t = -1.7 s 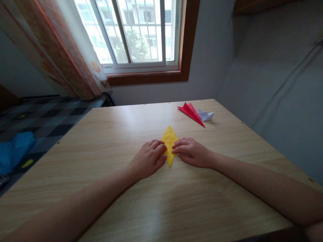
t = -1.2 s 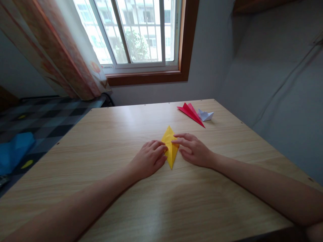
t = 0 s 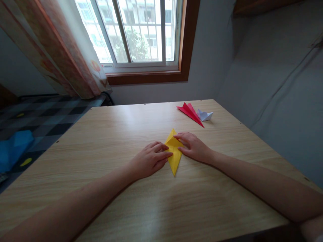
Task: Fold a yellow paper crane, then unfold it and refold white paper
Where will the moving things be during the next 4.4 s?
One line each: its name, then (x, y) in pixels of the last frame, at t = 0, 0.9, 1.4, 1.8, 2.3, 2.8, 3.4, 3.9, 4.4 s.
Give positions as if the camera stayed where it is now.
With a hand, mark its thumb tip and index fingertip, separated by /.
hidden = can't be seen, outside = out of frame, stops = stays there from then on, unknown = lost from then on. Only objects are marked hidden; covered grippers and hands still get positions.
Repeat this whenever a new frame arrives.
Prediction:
yellow origami paper: (174, 151) (174, 151) (173, 151) (173, 151) (173, 151) (169, 145) stops
right hand: (180, 147)/(173, 138) (180, 147)/(173, 149) (181, 149)/(173, 151) (180, 152)/(173, 153) (180, 151)/(173, 152) (182, 148)/(171, 139) (178, 153)/(168, 139) stops

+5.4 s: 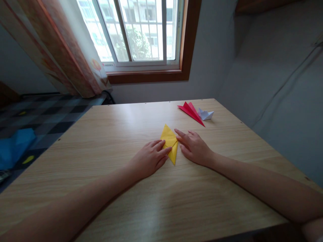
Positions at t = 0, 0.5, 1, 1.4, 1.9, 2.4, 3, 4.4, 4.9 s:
left hand: (168, 158)/(172, 151) (168, 157)/(172, 150) (167, 157)/(172, 150) (167, 157)/(172, 150) (167, 157)/(170, 150) (167, 155)/(168, 150) (166, 155)/(168, 148) (165, 155)/(166, 152) (165, 154)/(165, 154)
right hand: (182, 146)/(173, 130) (182, 146)/(173, 131) (179, 150)/(169, 137) (178, 152)/(169, 138) (178, 151)/(169, 139) (179, 151)/(169, 139) (181, 150)/(175, 149) (181, 147)/(174, 138) (180, 147)/(174, 138)

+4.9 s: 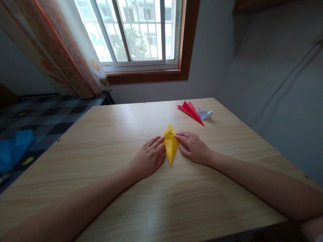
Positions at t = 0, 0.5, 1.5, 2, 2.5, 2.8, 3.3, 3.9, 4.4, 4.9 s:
left hand: (165, 154)/(164, 154) (164, 154)/(164, 152) (164, 153)/(165, 153) (165, 155)/(170, 147) (165, 155)/(172, 148) (165, 155)/(172, 146) (164, 154)/(169, 142) (164, 154)/(169, 140) (164, 154)/(169, 140) (166, 156)/(171, 142)
right hand: (180, 147)/(173, 138) (180, 147)/(173, 138) (180, 147)/(175, 142) (180, 147)/(175, 143) (180, 147)/(175, 142) (180, 147)/(173, 138) (180, 147)/(174, 140) (180, 147)/(175, 140) (180, 150)/(178, 148) (180, 148)/(179, 147)

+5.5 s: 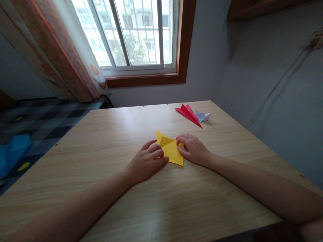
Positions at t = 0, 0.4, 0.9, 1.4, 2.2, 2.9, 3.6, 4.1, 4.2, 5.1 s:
left hand: (165, 161)/(168, 161) (162, 155)/(161, 156) (159, 151)/(158, 153) (159, 151)/(159, 153) (159, 151)/(162, 149) (157, 149)/(163, 141) (158, 148)/(164, 145) (159, 145)/(164, 143) (158, 143)/(163, 141) (162, 152)/(167, 146)

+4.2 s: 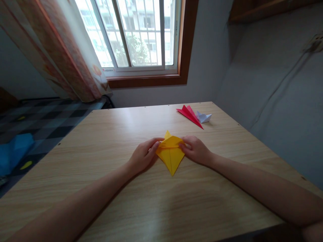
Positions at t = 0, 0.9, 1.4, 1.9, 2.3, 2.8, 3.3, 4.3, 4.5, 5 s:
left hand: (160, 143)/(165, 141) (164, 153)/(168, 146) (166, 156)/(167, 149) (166, 153)/(166, 145) (165, 152)/(166, 146) (163, 151)/(166, 137) (165, 154)/(168, 139) (164, 156)/(167, 150) (164, 156)/(168, 151) (161, 152)/(167, 146)
right hand: (179, 145)/(180, 149) (179, 143)/(177, 146) (178, 146)/(179, 151) (178, 148)/(180, 153) (178, 146)/(178, 151) (178, 145)/(177, 149) (179, 143)/(178, 147) (178, 145)/(178, 149) (178, 145)/(178, 150) (182, 139)/(176, 141)

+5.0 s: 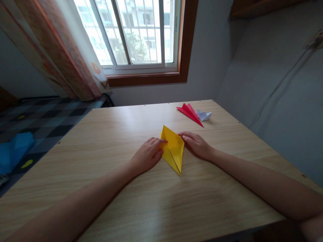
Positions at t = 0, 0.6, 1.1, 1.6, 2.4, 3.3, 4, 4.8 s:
left hand: (161, 150)/(167, 144) (164, 152)/(174, 146) (163, 152)/(172, 145) (160, 151)/(167, 142) (159, 151)/(163, 140) (159, 150)/(163, 145) (162, 150)/(163, 149) (169, 162)/(168, 148)
right hand: (182, 138)/(176, 139) (180, 144)/(174, 141) (179, 146)/(172, 141) (179, 147)/(176, 144) (180, 148)/(177, 148) (178, 149)/(173, 151) (176, 153)/(174, 151) (175, 155)/(173, 149)

